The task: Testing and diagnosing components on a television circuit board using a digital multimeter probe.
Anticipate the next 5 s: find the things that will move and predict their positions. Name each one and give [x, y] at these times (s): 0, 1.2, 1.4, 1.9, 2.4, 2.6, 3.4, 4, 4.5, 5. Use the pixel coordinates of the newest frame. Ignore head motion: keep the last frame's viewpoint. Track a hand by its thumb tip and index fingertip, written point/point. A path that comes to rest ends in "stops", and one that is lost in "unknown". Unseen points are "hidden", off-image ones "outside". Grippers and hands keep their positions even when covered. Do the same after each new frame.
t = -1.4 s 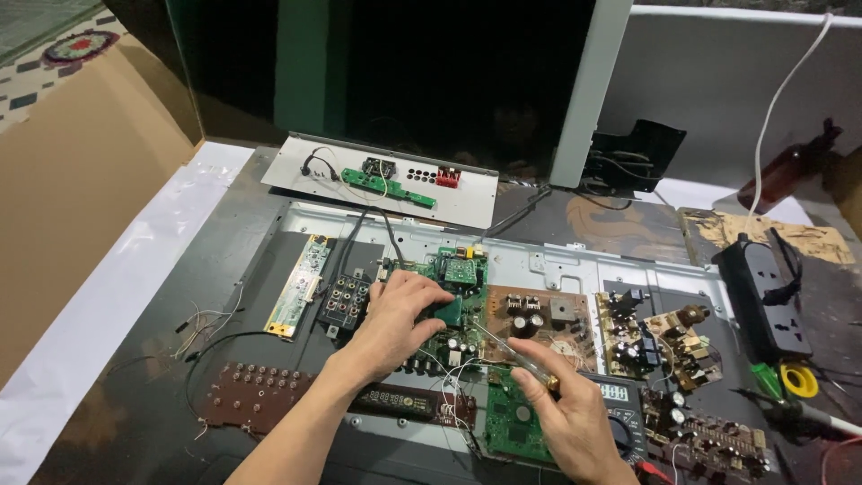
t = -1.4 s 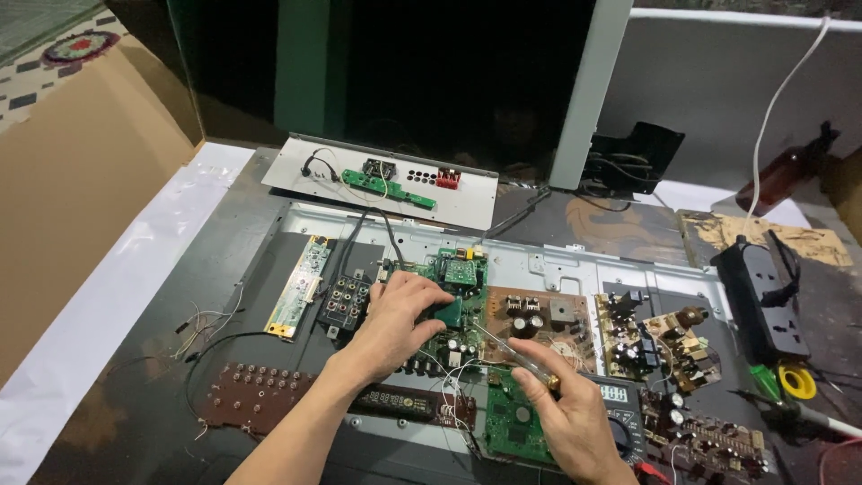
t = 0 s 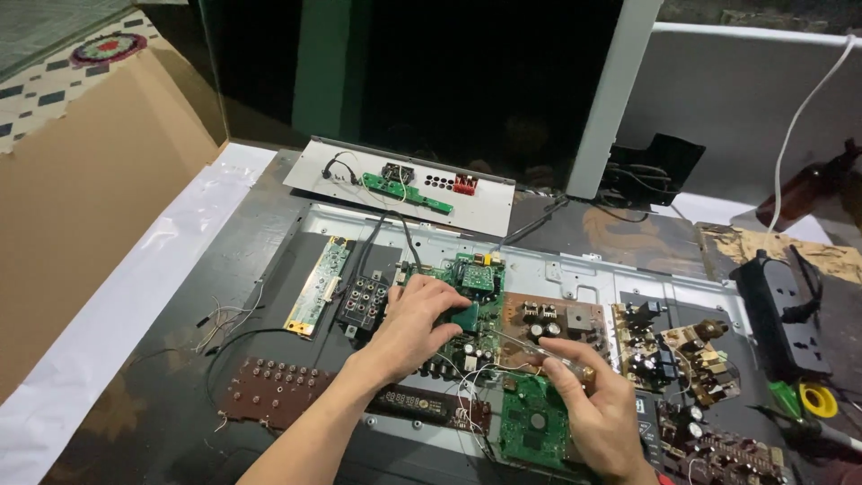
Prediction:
clear-handled tester screwdriver: [544, 353] [535, 360] [534, 360] [531, 362] [531, 362] [535, 362] [525, 368] stops
right hand: [552, 365]/[541, 343] [543, 370]/[531, 352] [541, 370]/[531, 350] [535, 374]/[527, 352] [537, 373]/[528, 352] [540, 375]/[531, 355] [529, 381]/[522, 358] [522, 390]/[516, 365] [529, 385]/[522, 367] [535, 382]/[527, 363]

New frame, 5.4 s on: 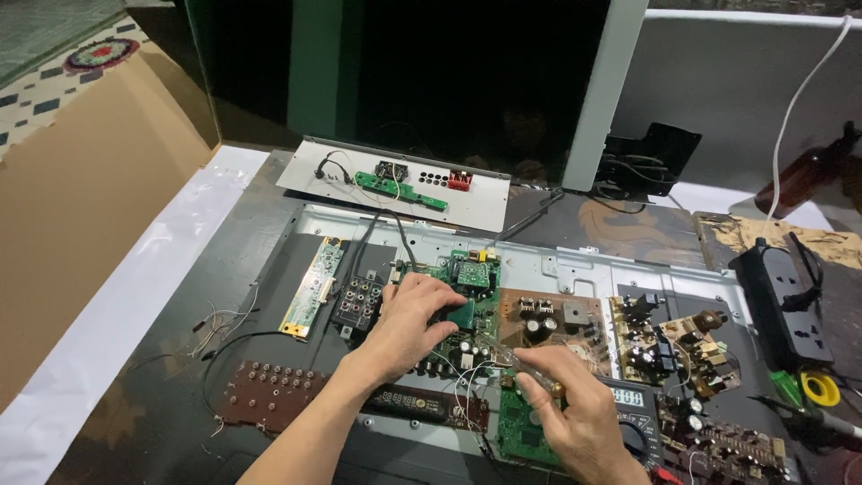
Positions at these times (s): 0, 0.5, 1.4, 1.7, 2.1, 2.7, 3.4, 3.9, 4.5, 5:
right hand: [523, 379]/[517, 353] [519, 384]/[516, 359] [517, 386]/[512, 362] [516, 383]/[518, 359] [516, 386]/[513, 361] [519, 386]/[517, 361] [525, 380]/[523, 364] stops

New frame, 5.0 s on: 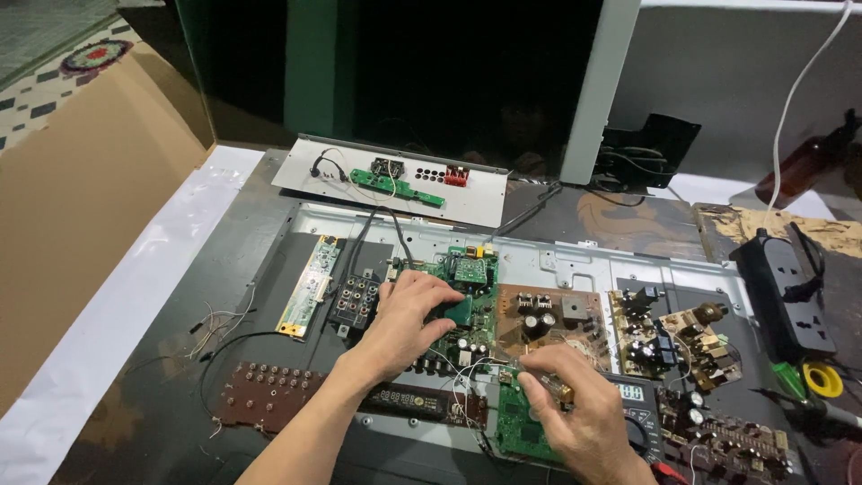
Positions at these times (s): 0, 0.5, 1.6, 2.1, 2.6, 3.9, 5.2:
right hand: [525, 379]/[523, 364] [525, 378]/[523, 366] [517, 381]/[518, 353] [513, 380]/[512, 350] [514, 382]/[513, 352] [530, 368]/[520, 345] [532, 369]/[527, 344]

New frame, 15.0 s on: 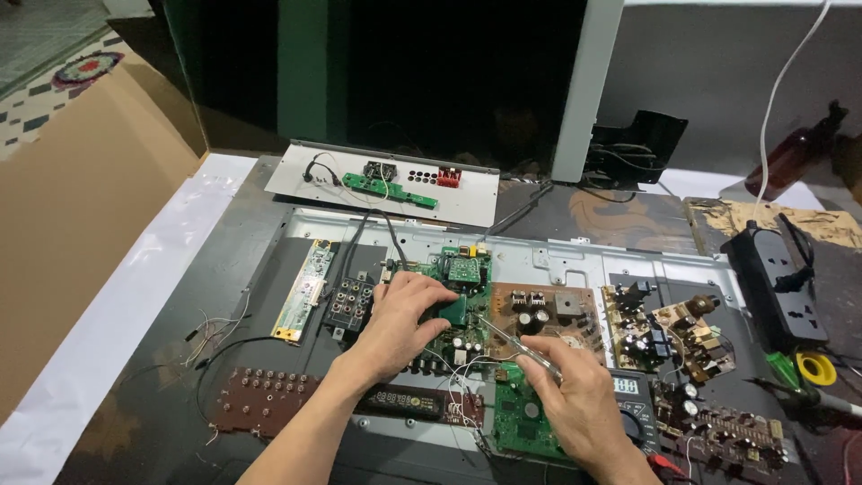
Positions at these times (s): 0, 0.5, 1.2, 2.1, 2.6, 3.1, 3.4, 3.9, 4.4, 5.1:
right hand: [524, 365]/[524, 341] [525, 366]/[525, 341] [521, 367]/[521, 341] [511, 371]/[506, 338] stops

